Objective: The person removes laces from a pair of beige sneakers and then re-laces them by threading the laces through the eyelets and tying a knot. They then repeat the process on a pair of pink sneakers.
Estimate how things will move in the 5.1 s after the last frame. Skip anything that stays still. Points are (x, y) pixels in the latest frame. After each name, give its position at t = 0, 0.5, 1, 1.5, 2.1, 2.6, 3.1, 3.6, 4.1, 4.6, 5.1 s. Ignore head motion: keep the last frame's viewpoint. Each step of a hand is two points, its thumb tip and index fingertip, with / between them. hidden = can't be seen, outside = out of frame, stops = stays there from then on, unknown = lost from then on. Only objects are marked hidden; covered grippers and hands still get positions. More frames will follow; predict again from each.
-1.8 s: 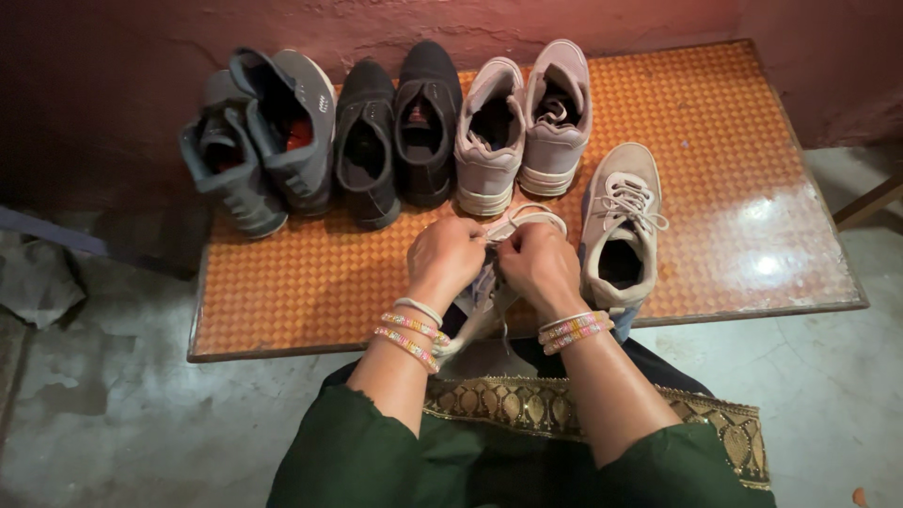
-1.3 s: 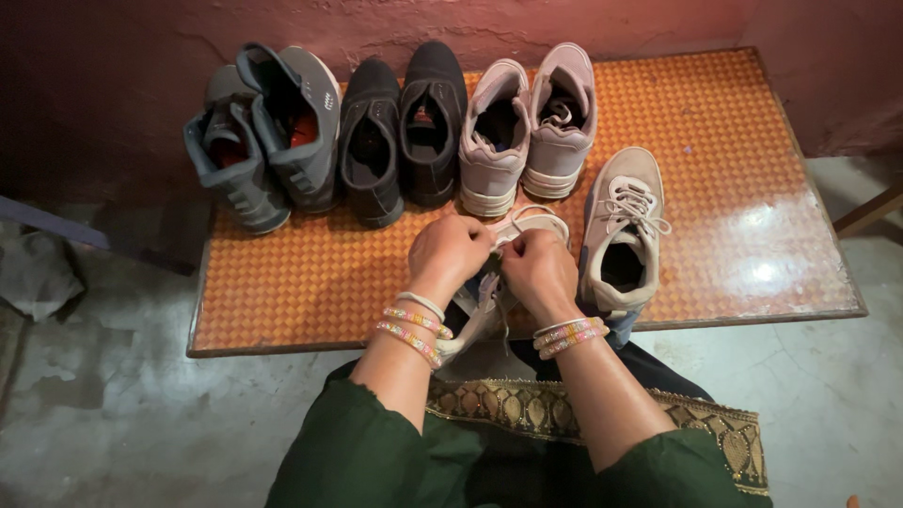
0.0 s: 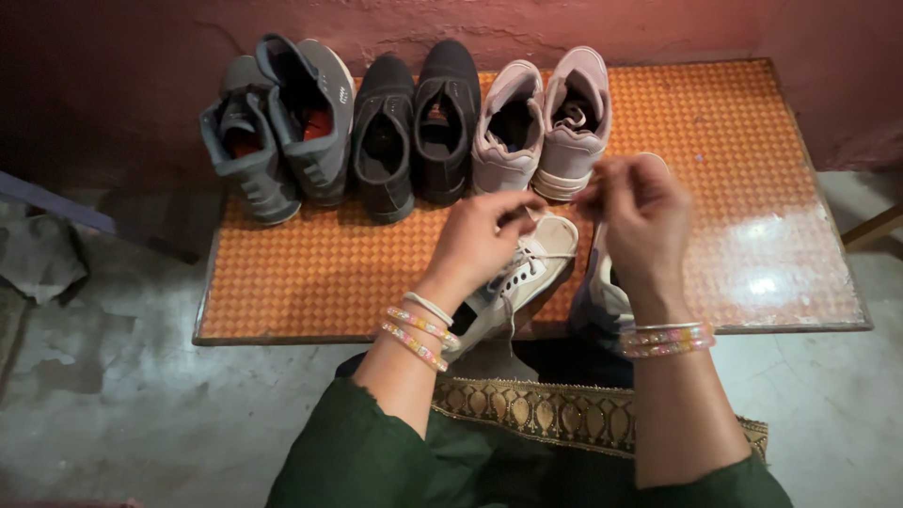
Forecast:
off-white shoelace: (536, 237) (521, 250) (517, 248) (493, 231) (487, 220) (510, 139) (497, 204) (528, 216) (535, 223) (546, 228) (543, 236)
left hand: (533, 222)/(540, 205) (505, 244)/(507, 238) (507, 269)/(508, 258) (479, 145)/(480, 130) (467, 148)/(481, 141) (456, 145)/(464, 134) (475, 153)/(475, 141) (527, 212)/(538, 192) (534, 214)/(539, 204) (506, 294)/(487, 292) (499, 312)/(495, 286)
right hand: (610, 159)/(595, 169) (554, 265)/(549, 255) (548, 219)/(558, 191) (545, 208)/(560, 207) (520, 213)/(527, 164) (558, 166)/(546, 159) (550, 203)/(584, 162) (546, 190)/(524, 194) (548, 216)/(548, 222) (599, 190)/(578, 173) (560, 231)/(564, 225)

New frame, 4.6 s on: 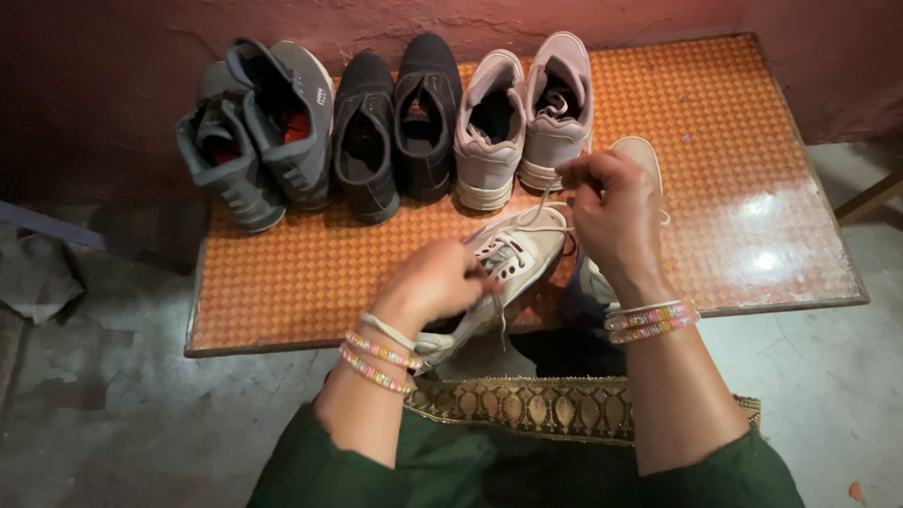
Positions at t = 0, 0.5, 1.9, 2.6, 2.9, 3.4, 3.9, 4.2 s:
beige sneaker: (494, 274) (494, 273) (496, 283) (486, 274) (479, 271) stops
off-white shoelace: (533, 223) (531, 231) (518, 242) (511, 222) stops
left hand: (497, 292)/(478, 291) (490, 311)/(486, 284) (489, 320)/(490, 283) (497, 280)/(485, 258) (496, 279)/(490, 272) (487, 261)/(498, 262) (499, 264)/(502, 254) (498, 267)/(499, 258)
right hand: (585, 180)/(562, 164) (548, 225)/(553, 218) (528, 214)/(536, 211) (544, 247)/(551, 242) (531, 261)/(538, 259) (518, 261)/(529, 256) (512, 267)/(523, 260) (506, 267)/(521, 260)

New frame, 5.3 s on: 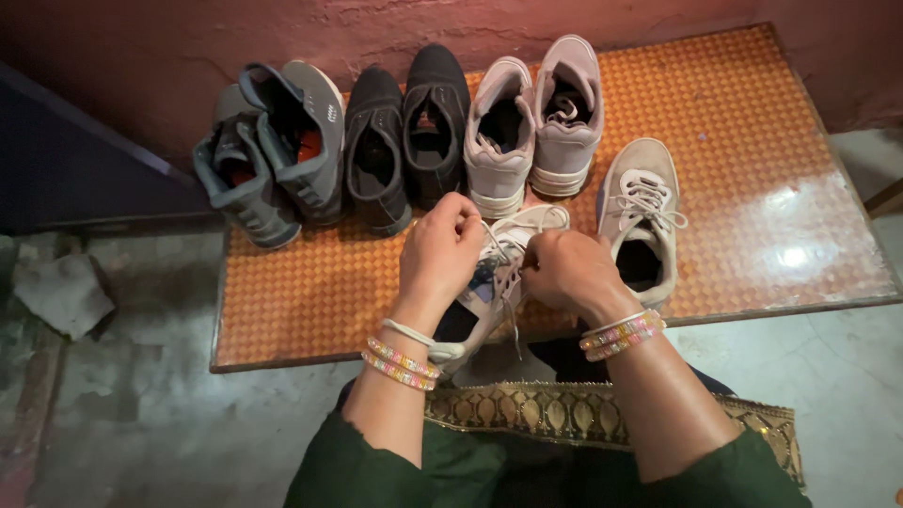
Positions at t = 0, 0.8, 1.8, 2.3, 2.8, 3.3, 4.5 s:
off-white shoelace: (502, 246) (482, 262) (517, 268) (509, 272) (519, 265) (503, 267) (493, 249)
left hand: (476, 221)/(471, 221) (368, 186)/(370, 191) (492, 278)/(501, 270) (493, 294)/(496, 252) (497, 294)/(508, 251) (475, 259)/(480, 245) (463, 227)/(463, 226)
right hand: (530, 271)/(538, 267) (541, 189)/(554, 214) (541, 256)/(535, 248) (546, 260)/(536, 250) (549, 271)/(533, 252) (542, 260)/(530, 249) (549, 267)/(525, 249)

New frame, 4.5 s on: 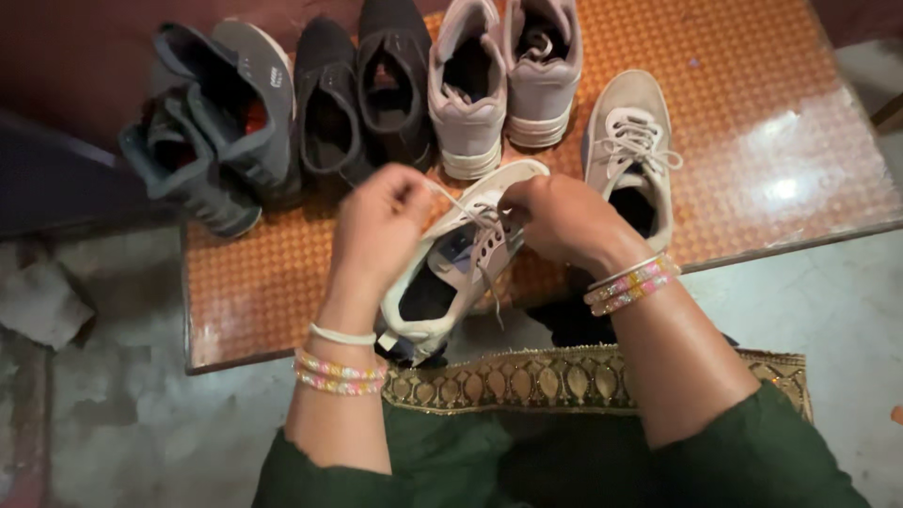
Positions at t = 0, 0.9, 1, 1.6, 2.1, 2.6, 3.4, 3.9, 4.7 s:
off-white shoelace: (468, 212) (437, 237) (452, 234) (484, 184) (581, 150) (481, 226) (466, 222) stops
left hand: (431, 190)/(432, 190) (360, 148)/(379, 120) (414, 157)/(423, 115) (478, 186)/(462, 101) (512, 223)/(531, 205) (448, 221)/(450, 210) (447, 213)/(450, 206) (450, 203)/(450, 202) (452, 207)/(432, 195)
right hand: (533, 226)/(507, 209) (528, 208)/(512, 198) (525, 193)/(508, 184) (498, 136)/(485, 138) (729, 33)/(705, 48) (500, 212)/(483, 204) (472, 223)/(487, 226) (469, 221)/(481, 226) (475, 225)/(484, 223)

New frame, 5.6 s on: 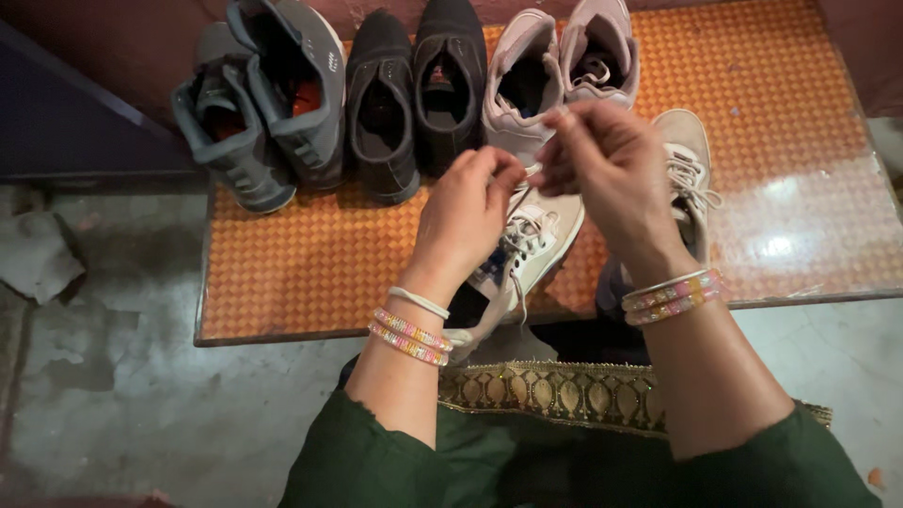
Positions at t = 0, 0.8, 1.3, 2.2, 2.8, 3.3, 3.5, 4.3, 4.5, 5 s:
off-white shoelace: (525, 198) (577, 159) (542, 220) (524, 218) (519, 231) (521, 236) (520, 234) (517, 239) (517, 238) (527, 233)
left hand: (520, 169)/(512, 165) (522, 187)/(518, 185) (518, 206)/(511, 204) (497, 194)/(488, 197) (496, 192)/(486, 186) (495, 259)/(505, 244) (499, 261)/(509, 238) (511, 255)/(509, 249) (513, 255)/(512, 244) (481, 225)/(483, 227)
right hand: (560, 115)/(545, 126) (761, 48)/(739, 56) (589, 164)/(562, 140) (564, 250)/(559, 228) (602, 219)/(577, 209) (552, 252)/(550, 243) (546, 246)/(546, 241) (534, 252)/(536, 237) (537, 250)/(534, 233) (563, 204)/(560, 186)

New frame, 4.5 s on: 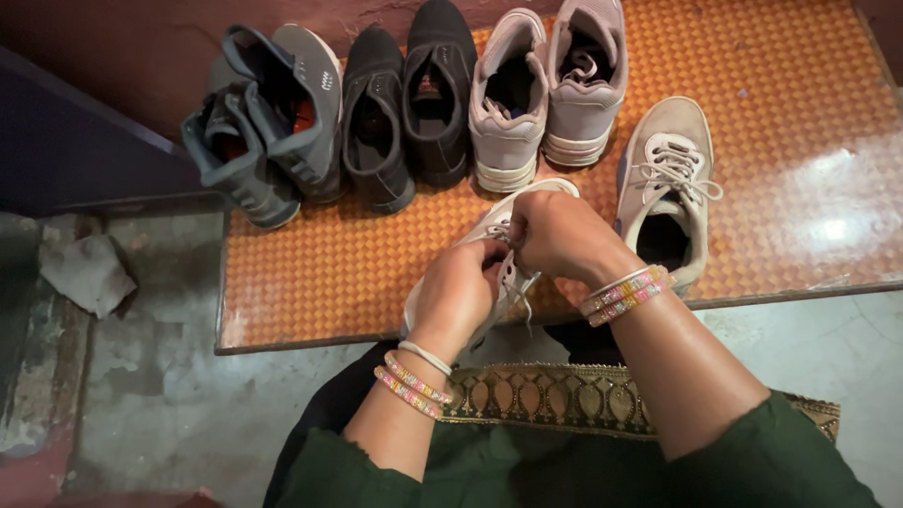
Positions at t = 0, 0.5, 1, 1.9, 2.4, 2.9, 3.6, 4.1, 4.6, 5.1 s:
off-white shoelace: (508, 248) (516, 243) (449, 240) (508, 247) (508, 245) (500, 242) (498, 204) (491, 193) (576, 192) (578, 198)
left hand: (504, 265)/(504, 254) (470, 239)/(473, 240) (272, 161)/(274, 161) (476, 278)/(492, 253) (499, 277)/(502, 262) (469, 281)/(469, 273) (481, 195)/(485, 167) (478, 185)/(493, 174) (521, 267)/(535, 262) (483, 262)/(488, 226)
right hand: (529, 259)/(525, 241) (552, 211)/(549, 193) (554, 227)/(535, 205) (545, 229)/(534, 212) (549, 249)/(524, 225) (559, 249)/(527, 228) (519, 193)/(506, 177) (497, 168)/(498, 167) (675, 71)/(660, 86) (705, 54)/(719, 64)

